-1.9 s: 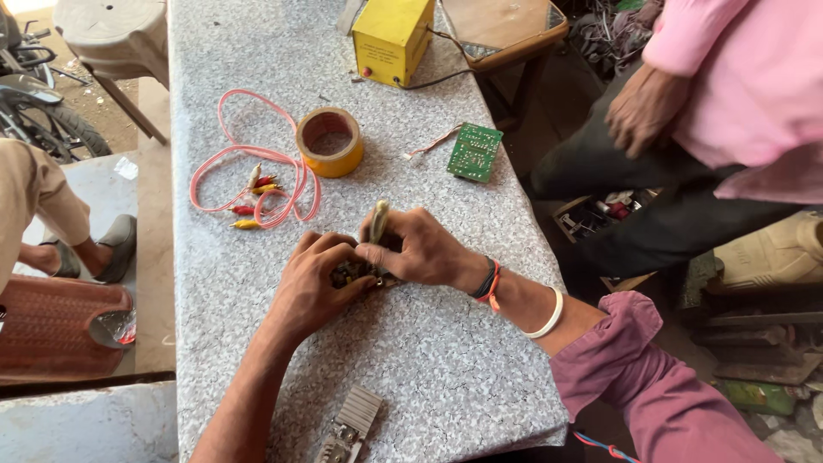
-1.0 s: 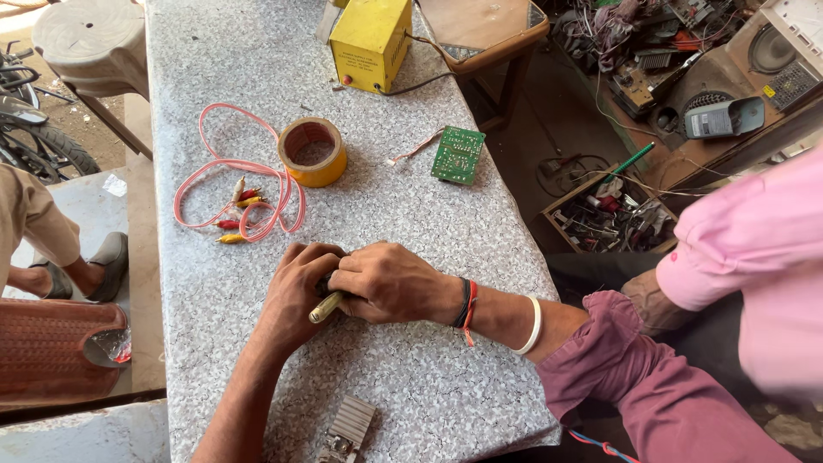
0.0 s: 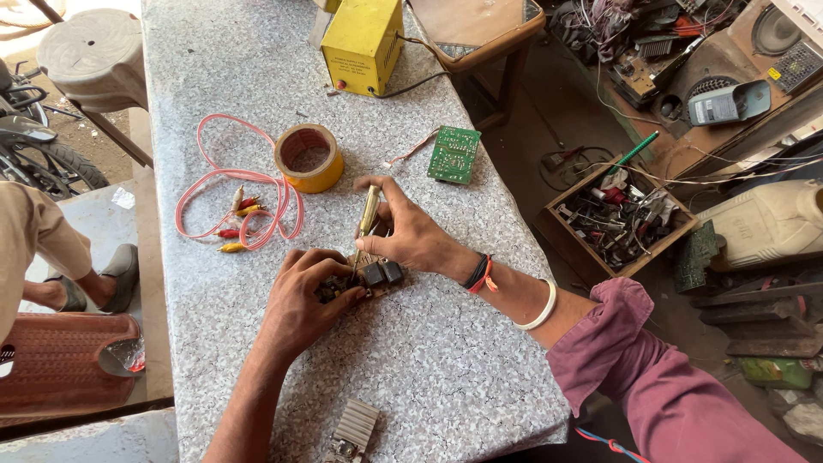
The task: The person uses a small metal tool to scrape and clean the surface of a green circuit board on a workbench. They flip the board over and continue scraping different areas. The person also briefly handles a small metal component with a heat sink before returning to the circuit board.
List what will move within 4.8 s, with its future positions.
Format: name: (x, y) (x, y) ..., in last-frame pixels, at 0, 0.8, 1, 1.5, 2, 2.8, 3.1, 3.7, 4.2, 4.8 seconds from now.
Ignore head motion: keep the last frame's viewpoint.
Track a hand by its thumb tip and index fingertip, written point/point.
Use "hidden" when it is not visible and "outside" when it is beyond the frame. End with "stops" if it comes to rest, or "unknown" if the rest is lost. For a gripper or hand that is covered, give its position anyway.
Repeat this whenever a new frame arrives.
long green and brown circuit board with black connectors: (352, 280) (349, 282) (348, 283) (349, 282) (336, 287) (346, 281) stops
small screwdriver with translucent yellowish handle: (366, 224) (377, 228) (371, 240) (371, 242) (369, 224) (365, 245) (364, 244) (361, 244) (369, 248) (368, 248)
right hand: (364, 246)/(362, 188) (365, 240)/(377, 211) (360, 247)/(376, 227) (353, 251)/(364, 209) (345, 287)/(340, 244) (359, 274)/(358, 255) (359, 270)/(358, 252) (360, 274)/(359, 254) (358, 270)/(360, 259) (360, 266)/(359, 257)

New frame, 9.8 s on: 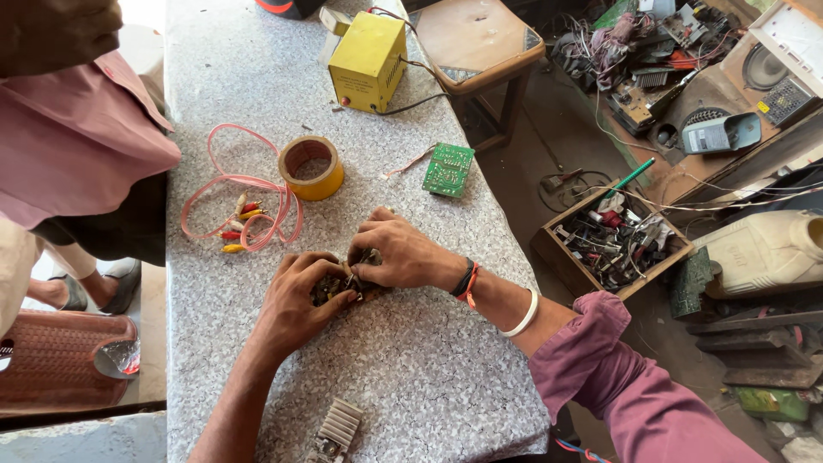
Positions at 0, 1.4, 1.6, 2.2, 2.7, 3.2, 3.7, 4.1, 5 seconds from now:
right hand: (356, 274)/(359, 265) (353, 271)/(360, 264) (356, 271)/(363, 264) (357, 274)/(364, 268) (360, 272)/(366, 264) (360, 273)/(366, 266) (358, 273)/(367, 267) (357, 270)/(363, 264) (361, 255)/(364, 248)

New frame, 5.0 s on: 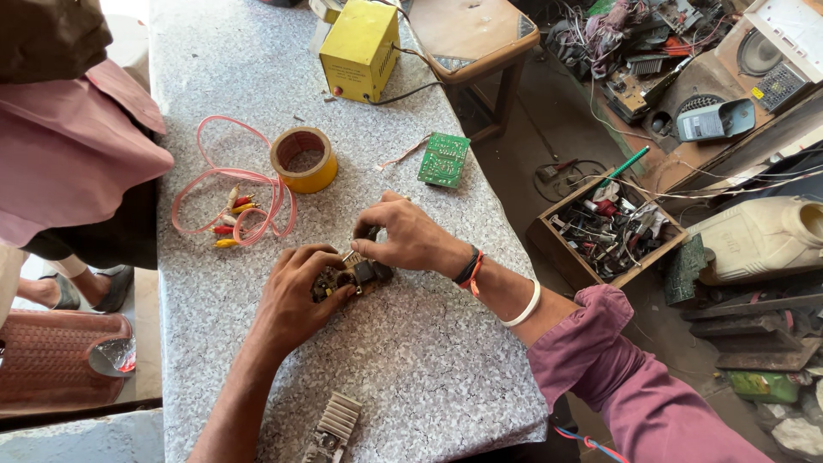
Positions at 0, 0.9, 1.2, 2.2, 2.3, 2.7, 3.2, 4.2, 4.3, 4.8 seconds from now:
left hand: (351, 292)/(339, 264) (352, 293)/(346, 273) (346, 289)/(339, 275) (343, 281)/(340, 272) (343, 281)/(340, 272) (341, 286)/(339, 273) (345, 284)/(337, 272) (350, 279)/(325, 252) (349, 281)/(324, 256) (351, 288)/(329, 263)

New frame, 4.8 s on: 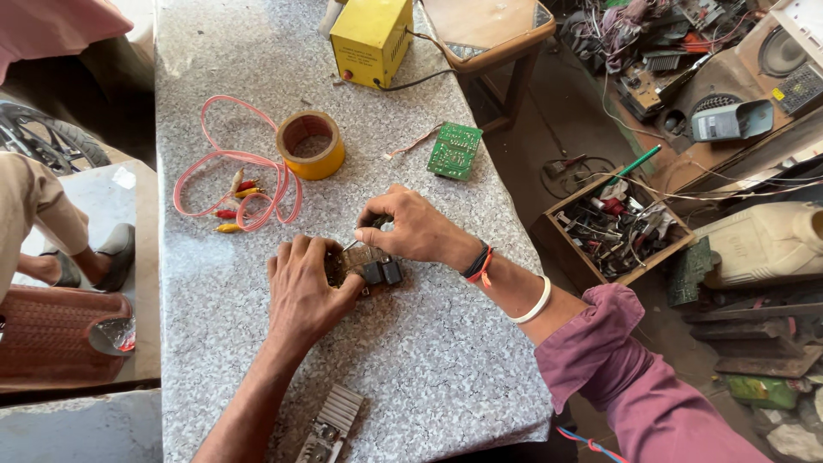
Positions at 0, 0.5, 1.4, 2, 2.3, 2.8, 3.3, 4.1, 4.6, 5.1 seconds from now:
long green and brown circuit board with black connectors: (354, 268) (356, 271) (333, 245) (331, 231) (330, 231) (325, 240) (333, 250) (330, 244) (317, 238) (324, 247)
small screwdriver with translucent yellowish handle: (377, 223) (376, 224) (391, 204) (379, 234) (380, 238) (377, 247) stops
left hand: (355, 278)/(333, 251) (354, 282)/(336, 256) (333, 258)/(318, 240) (321, 241)/(305, 227) (343, 248)/(325, 226) (341, 250)/(330, 226) (343, 256)/(333, 225) (337, 253)/(333, 227) (333, 253)/(326, 226) (341, 258)/(336, 236)
right hand: (359, 238)/(362, 226) (359, 240)/(362, 227) (358, 237)/(363, 198) (342, 253)/(333, 225) (342, 249)/(329, 220) (339, 255)/(319, 220) (349, 250)/(319, 215) (346, 246)/(324, 215) (339, 253)/(320, 209) (342, 253)/(322, 222)

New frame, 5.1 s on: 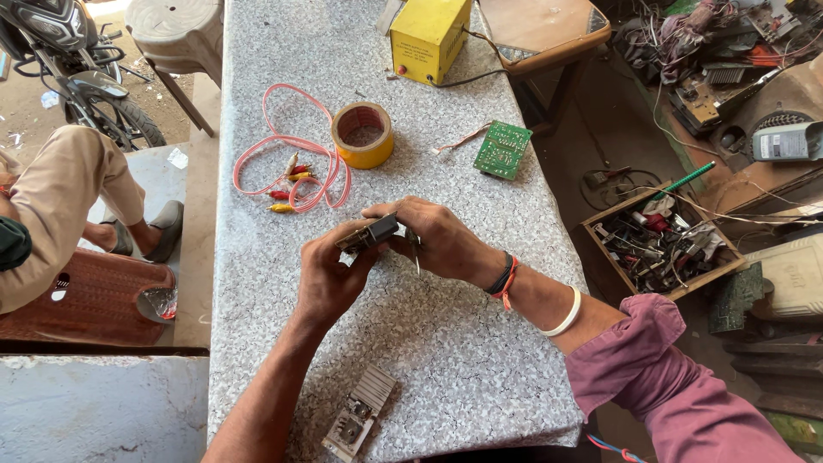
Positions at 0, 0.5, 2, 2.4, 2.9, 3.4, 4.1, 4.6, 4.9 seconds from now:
long green and brown circuit board with black connectors: (366, 235) (351, 224) (350, 207) (366, 209) (360, 210) (357, 206) (366, 209) (371, 211) (373, 211)
small screwdriver with translucent yellowish handle: (414, 243) (427, 220) (429, 226) (427, 231) (423, 224) (423, 229) stops
left hand: (382, 247)/(378, 225) (376, 233)/(367, 216) (349, 216)/(313, 187) (352, 224)/(341, 192) (332, 218)/(313, 198) (302, 213)/(305, 189) (344, 235)/(339, 219) (358, 229)/(345, 211) (360, 229)/(348, 212)
right hand: (384, 242)/(368, 211) (387, 218)/(387, 206) (389, 227)/(384, 215) (384, 237)/(389, 229) (386, 228)/(390, 218) (383, 233)/(381, 183) (384, 231)/(383, 177) (382, 236)/(380, 194) (382, 234)/(380, 189)

